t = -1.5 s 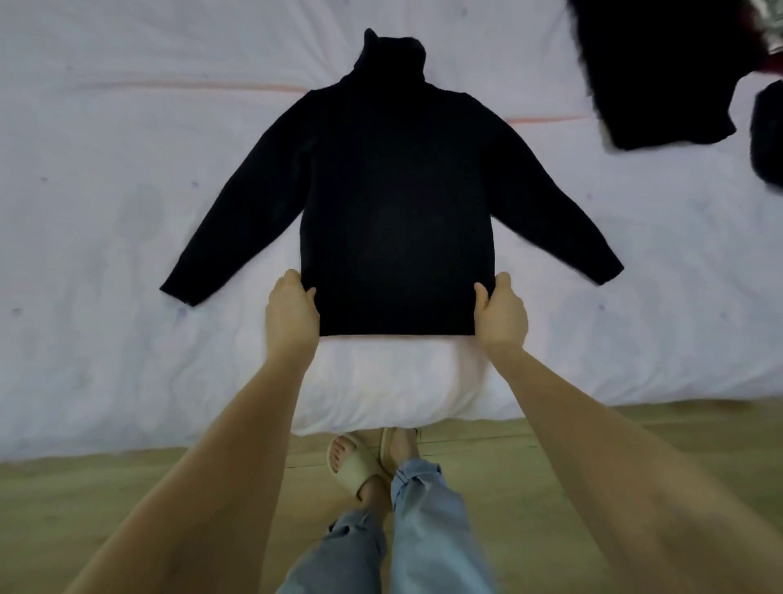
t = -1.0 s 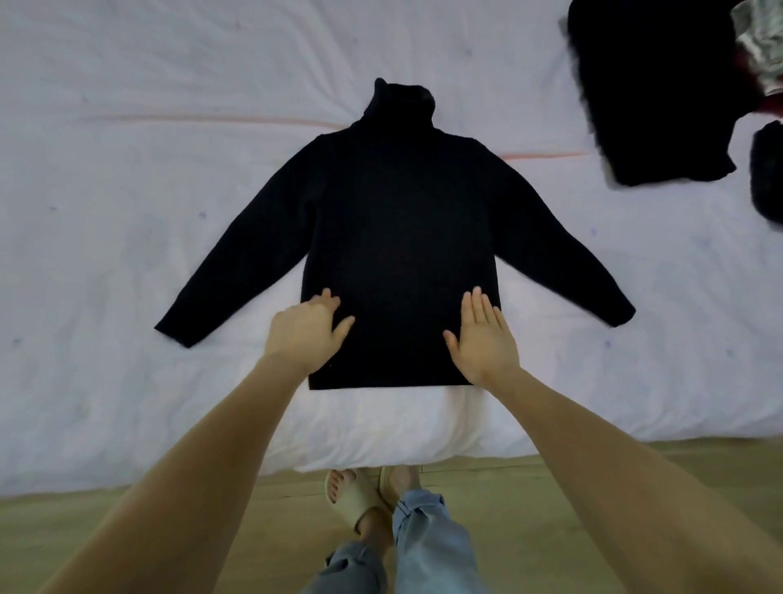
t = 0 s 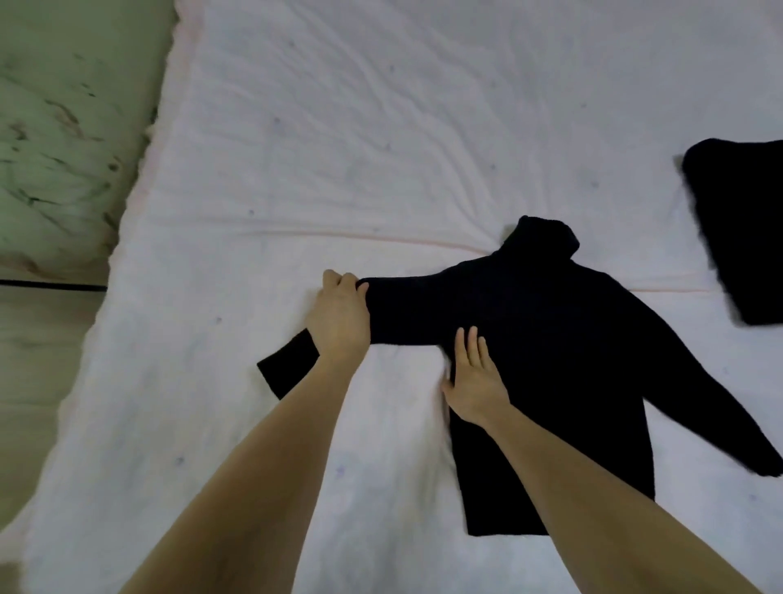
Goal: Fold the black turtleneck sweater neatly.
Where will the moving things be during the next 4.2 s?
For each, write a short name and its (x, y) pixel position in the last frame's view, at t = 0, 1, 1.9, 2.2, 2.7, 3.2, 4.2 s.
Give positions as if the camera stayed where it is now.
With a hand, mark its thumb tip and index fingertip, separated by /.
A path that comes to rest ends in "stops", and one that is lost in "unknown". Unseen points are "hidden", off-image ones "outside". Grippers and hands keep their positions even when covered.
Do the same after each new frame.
black turtleneck sweater: (544, 374) (541, 359) (532, 349) (539, 367) (550, 381) (529, 383) (528, 373)
left hand: (354, 283)/(347, 294) (455, 341)/(438, 336) (409, 298)/(391, 308) (386, 266)/(373, 272) (526, 349)/(549, 299) (487, 307)/(500, 273) (460, 330)/(489, 293)
right hand: (445, 367)/(466, 329) (460, 328)/(474, 283) (445, 332)/(454, 288) (450, 323)/(448, 292) (632, 274)/(590, 302) (538, 344)/(541, 340) (527, 306)/(533, 312)

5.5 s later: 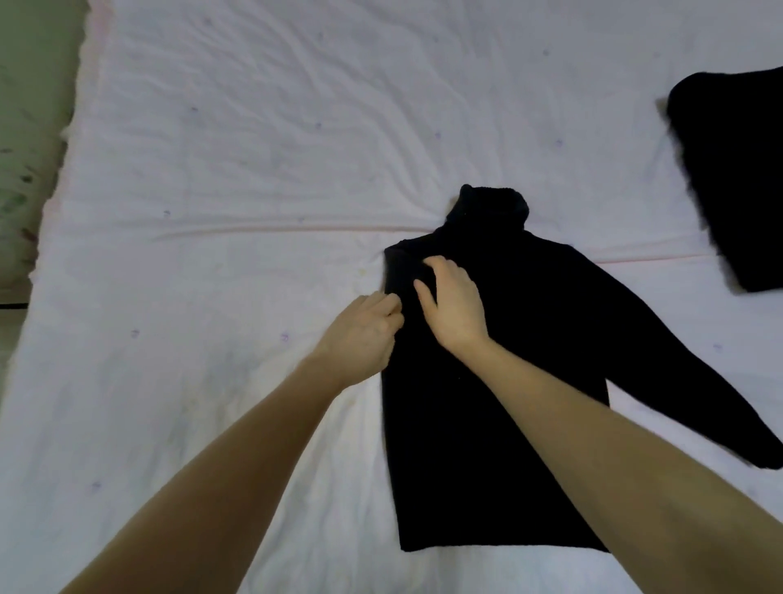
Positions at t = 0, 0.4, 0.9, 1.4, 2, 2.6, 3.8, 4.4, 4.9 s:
black turtleneck sweater: (495, 367) (481, 370) (481, 359) (526, 360) (514, 352) (502, 346) (556, 362) (495, 362) (495, 358)
left hand: (383, 330)/(392, 334) (451, 349)/(428, 292) (600, 351)/(603, 289) (611, 371)/(611, 280) (624, 378)/(593, 299) (595, 337)/(590, 257) (588, 222)/(576, 270) (463, 246)/(458, 238) (467, 301)/(460, 253)
right hand: (418, 281)/(425, 267) (483, 364)/(499, 324) (647, 334)/(654, 328) (657, 336)/(636, 343) (674, 283)/(681, 301) (698, 327)/(693, 329) (571, 277)/(553, 286) (566, 287)/(560, 273) (527, 295)/(542, 261)

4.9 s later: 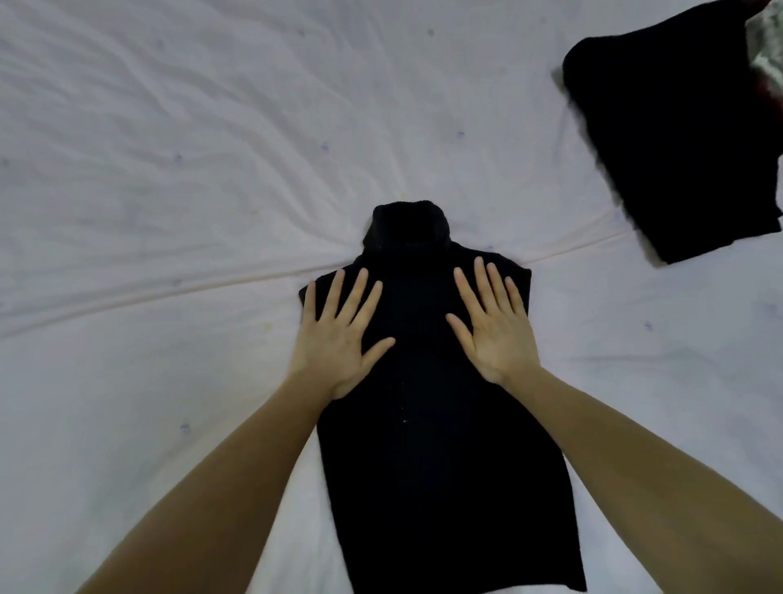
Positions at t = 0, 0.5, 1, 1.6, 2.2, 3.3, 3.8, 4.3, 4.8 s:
black turtleneck sweater: (431, 392) (436, 413) (437, 410) (445, 412) (448, 424) (436, 401) (437, 389) (440, 403) (449, 448)
left hand: (389, 337)/(373, 283) (381, 311)/(402, 293) (418, 333)/(417, 307) (446, 297)/(437, 296) (310, 326)/(295, 294) (399, 319)/(384, 284) (417, 301)/(371, 228) (392, 291)/(376, 284) (371, 351)/(374, 303)
right hand: (453, 314)/(463, 272) (471, 364)/(475, 340) (545, 296)/(535, 297) (608, 281)/(598, 277) (440, 349)/(421, 314) (500, 354)/(481, 301) (428, 259)/(445, 202) (452, 281)/(454, 266) (498, 318)/(489, 311)

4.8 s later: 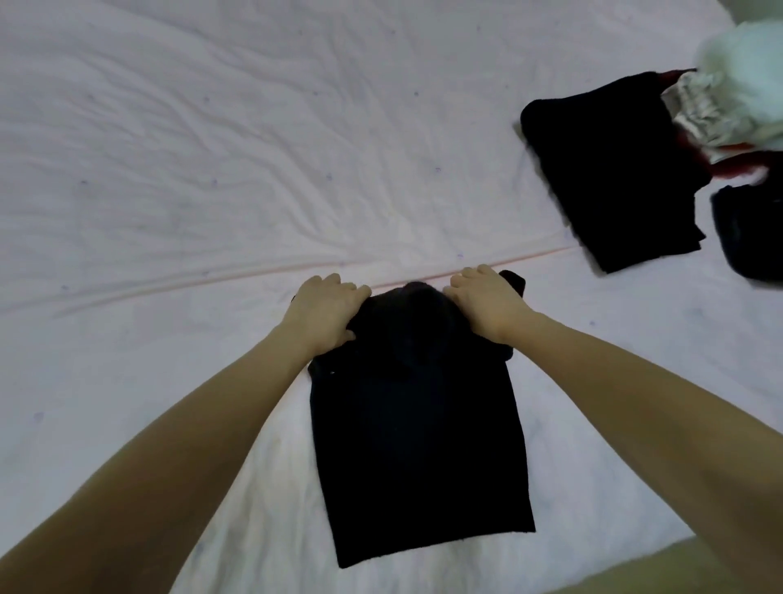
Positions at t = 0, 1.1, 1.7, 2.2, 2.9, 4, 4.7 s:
black turtleneck sweater: (418, 410) (416, 396) (417, 382) (417, 401) (413, 405) (442, 487) (427, 475)
left hand: (357, 329)/(362, 291) (386, 289)/(378, 293) (353, 238)/(347, 240) (392, 327)/(385, 320) (376, 325)/(356, 294) (420, 505)/(388, 447) (375, 475)/(322, 456)
right hand: (460, 306)/(454, 301) (431, 273)/(444, 271) (455, 242)/(424, 231) (416, 324)/(419, 323) (427, 334)/(434, 284) (480, 489)/(493, 441) (492, 475)/(503, 465)

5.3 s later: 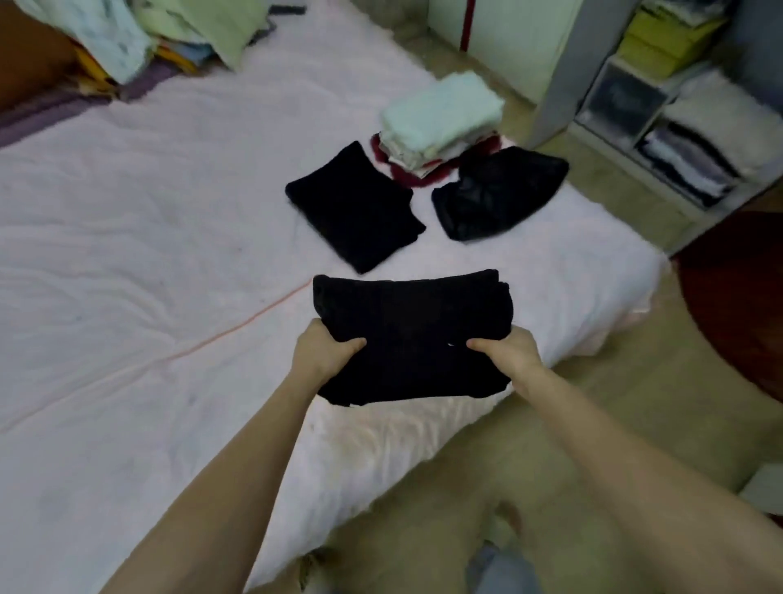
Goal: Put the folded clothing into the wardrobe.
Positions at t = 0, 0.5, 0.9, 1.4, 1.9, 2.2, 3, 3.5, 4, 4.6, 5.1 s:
black turtleneck sweater: (412, 339) outside outside outside (691, 22) (621, 16) (464, 89) (448, 116) (447, 118) (474, 93) (460, 113)
stack of folded white and red clothes: (438, 125) (438, 125) (438, 125) (438, 125) (438, 125) (438, 125) (438, 125) (502, 129) (499, 134) (514, 104) (498, 123)
left hand: (365, 336)/(338, 329) outside outside outside (671, 17)/(649, 20) (606, 23)/(590, 21) (479, 67)/(442, 66) (467, 95)/(430, 102) (458, 101)/(431, 103) (457, 98)/(432, 117) (451, 104)/(422, 143)
right hand: (469, 341)/(479, 331) outside outside outside (717, 11)/(708, 1) outside/(624, 9) (478, 80)/(472, 86) (471, 96)/(468, 119) (469, 101)/(469, 117) (484, 76)/(485, 67) (464, 98)/(474, 71)

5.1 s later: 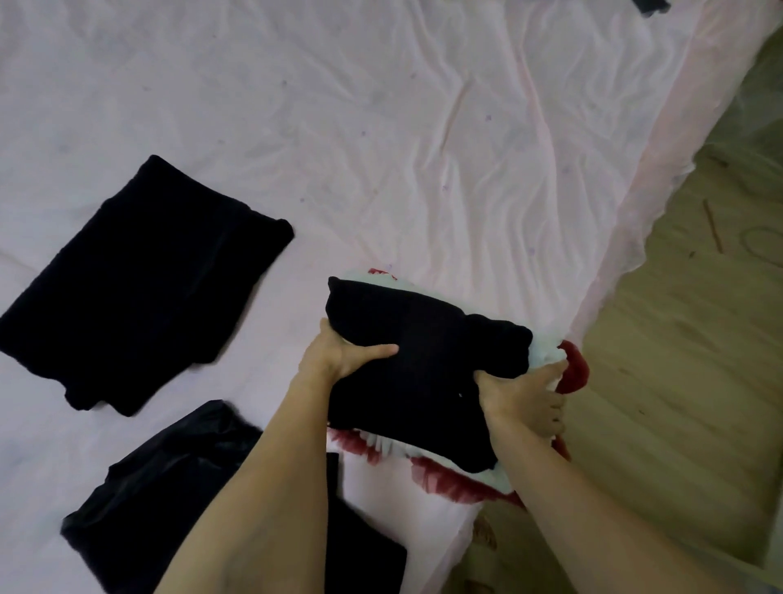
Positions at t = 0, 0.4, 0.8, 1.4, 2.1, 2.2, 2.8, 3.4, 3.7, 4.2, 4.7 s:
black turtleneck sweater: (422, 370) (420, 369) (430, 370) (630, 424) outside outside outside outside outside outside outside
stack of folded white and red clothes: (426, 468) (423, 458) (440, 473) outside outside outside outside outside outside outside outside
left hand: (401, 346)/(341, 318) (401, 344)/(369, 327) (409, 345)/(368, 324) (655, 401)/(568, 350) outside outside outside outside outside outside outside
right hand: (474, 365)/(568, 362) (476, 363)/(567, 363) (487, 369)/(569, 368) (728, 449)/outside outside outside outside outside outside outside outside

